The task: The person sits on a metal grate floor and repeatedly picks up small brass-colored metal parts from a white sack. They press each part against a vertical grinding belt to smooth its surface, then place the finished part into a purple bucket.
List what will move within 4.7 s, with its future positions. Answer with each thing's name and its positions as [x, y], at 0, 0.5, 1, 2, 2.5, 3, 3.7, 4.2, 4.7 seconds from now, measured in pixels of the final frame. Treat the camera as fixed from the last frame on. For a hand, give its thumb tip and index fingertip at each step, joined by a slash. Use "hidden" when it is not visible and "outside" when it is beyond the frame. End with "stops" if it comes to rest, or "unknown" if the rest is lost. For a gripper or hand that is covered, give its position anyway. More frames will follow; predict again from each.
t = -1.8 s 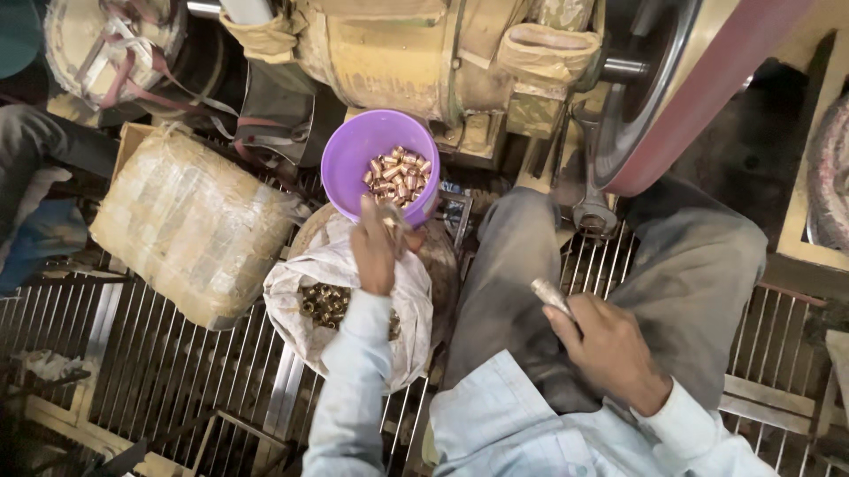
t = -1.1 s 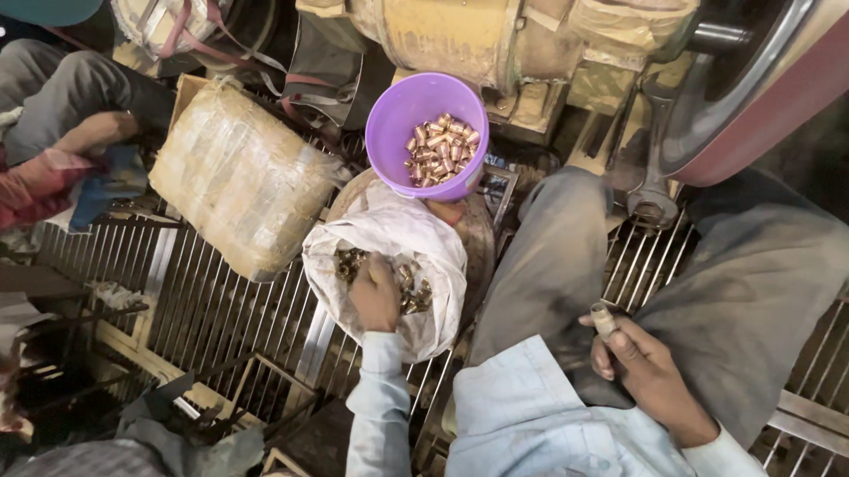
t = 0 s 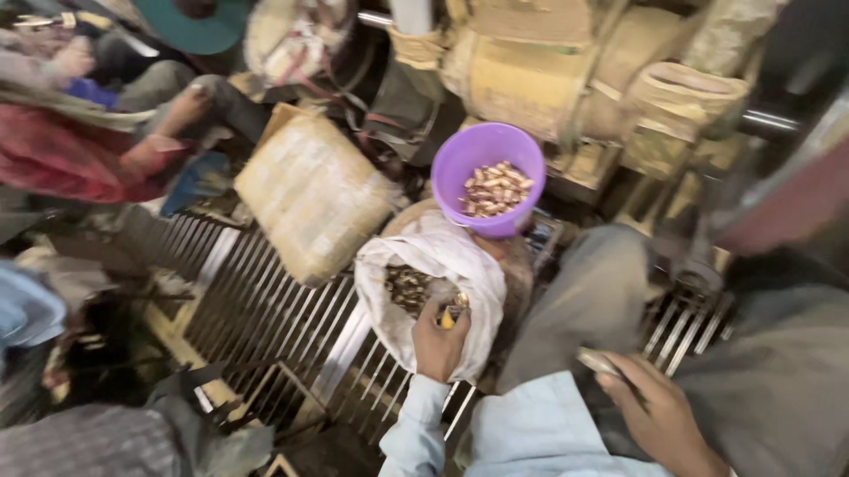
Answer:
tape-wrapped holder rod: [600, 363] [639, 387] [650, 394] [681, 351] [694, 337] [712, 343] [702, 328] [729, 338] [738, 329]
small brass part: hidden [616, 377] [634, 386] hidden hidden [693, 332] [699, 328] [704, 325] [708, 316]
left hand: [467, 310]/[456, 296] [611, 389]/[624, 363] [612, 399]/[638, 373] [678, 320]/[663, 348] [688, 311]/[683, 313] [691, 311]/[687, 319] [694, 301]/[691, 306] [660, 302]/[662, 302] [703, 331]/[705, 316]
right hand: [605, 381]/[603, 357] [657, 418]/[650, 382] [666, 430]/[661, 389] [682, 364]/[694, 350] [703, 330]/[689, 348] [705, 352]/[716, 338] [701, 330]/[689, 338] [731, 351]/[744, 331] [746, 347]/[753, 323]

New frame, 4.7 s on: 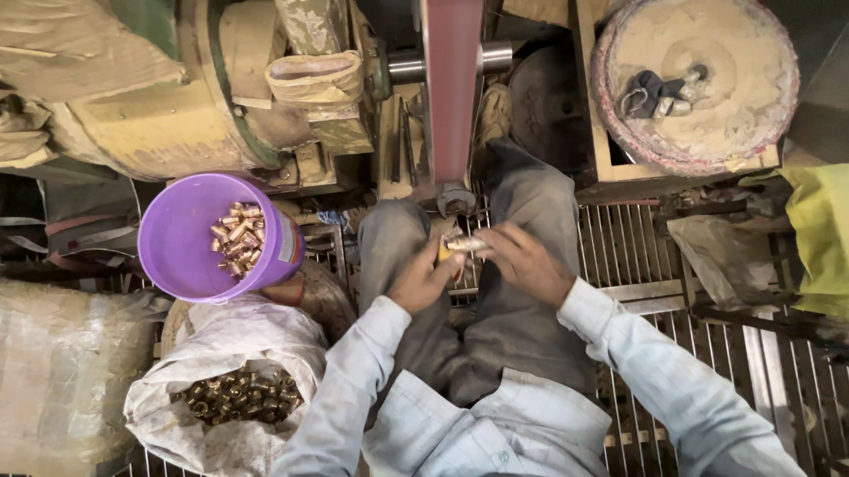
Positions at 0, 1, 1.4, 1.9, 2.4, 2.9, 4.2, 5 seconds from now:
tape-wrapped holder rod: [474, 244] [475, 183] [477, 185] [479, 198] [476, 182] [477, 181] [476, 177] [471, 182]
small brass part: [455, 244] [455, 185] [456, 186] [459, 196] [458, 183] stops
left hand: [460, 257]/[460, 238] [458, 192]/[469, 191] [460, 195]/[471, 192] [465, 209]/[469, 195] [459, 191]/[468, 192] stops
right hand: [487, 254]/[478, 234] [479, 186]/[475, 178] [477, 188]/[475, 182] [484, 204]/[482, 199] [480, 185]/[474, 178] [477, 178]/[478, 180] [479, 179]/[476, 172] [476, 170]/[479, 193]

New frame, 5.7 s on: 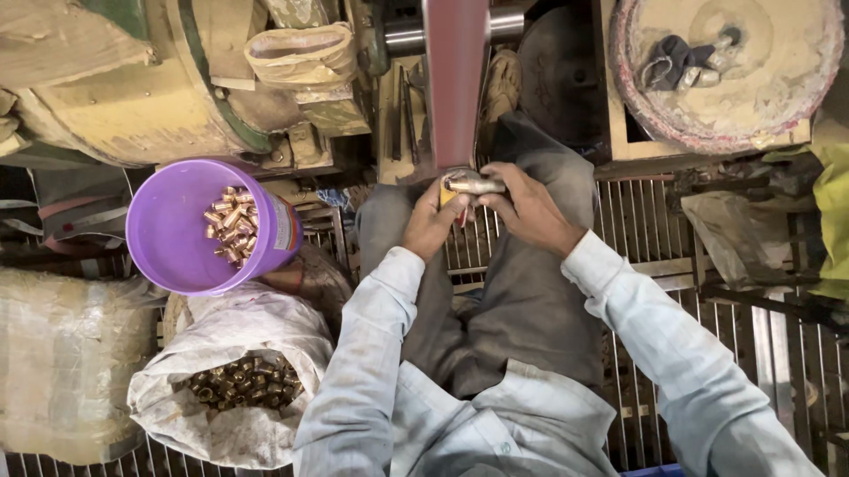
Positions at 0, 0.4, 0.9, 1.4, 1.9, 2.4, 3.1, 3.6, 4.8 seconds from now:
tape-wrapped holder rod: [486, 187] [473, 175] [470, 172] [475, 173] [487, 216] [472, 175] [470, 171] [469, 173] [407, 359]
small brass part: [459, 186] [452, 176] [452, 173] [454, 172] [457, 216] [450, 175] [450, 173] [451, 173] [374, 358]
left hand: [465, 199]/[470, 182] [459, 184]/[468, 178] [459, 181]/[467, 177] [460, 181]/[471, 177] [463, 229]/[462, 203] [460, 186]/[469, 180] [458, 181]/[469, 175] [460, 183]/[470, 179] [377, 380]/[381, 337]
right hand: [484, 200]/[487, 172] [481, 181]/[473, 165] [476, 167]/[479, 168] [480, 159]/[483, 186] [492, 229]/[493, 204] [488, 181]/[473, 164] [477, 172]/[475, 167] [476, 163]/[475, 186] [413, 377]/[414, 349]

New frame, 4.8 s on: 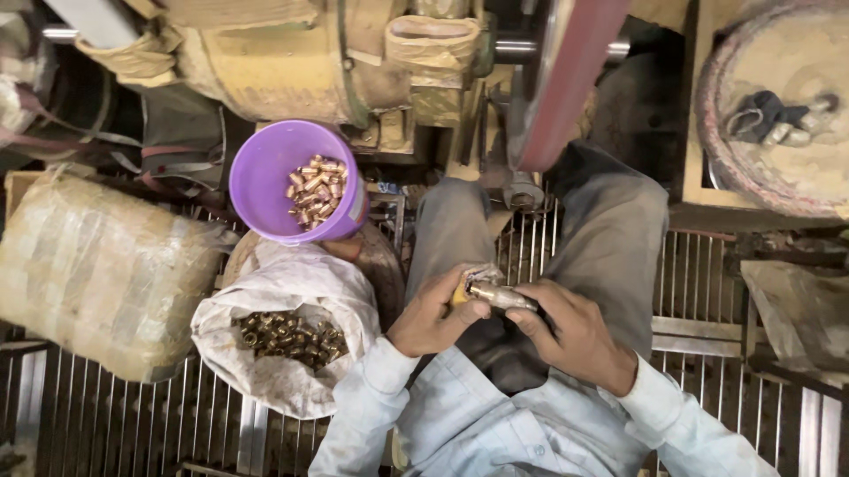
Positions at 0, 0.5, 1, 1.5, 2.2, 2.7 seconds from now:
tape-wrapped holder rod: [509, 299] [469, 317] [483, 316] [505, 318] [484, 325] [472, 313]
left hand: [487, 305]/[492, 272] [457, 296]/[460, 295] [264, 196]/[272, 200] [246, 287]/[260, 294] [330, 315]/[318, 312] [327, 316]/[320, 307]
right hand: [513, 316]/[518, 292] [468, 331]/[475, 332] [482, 332]/[487, 313] [508, 332]/[499, 322] [487, 338]/[481, 319] [477, 325]/[474, 301]

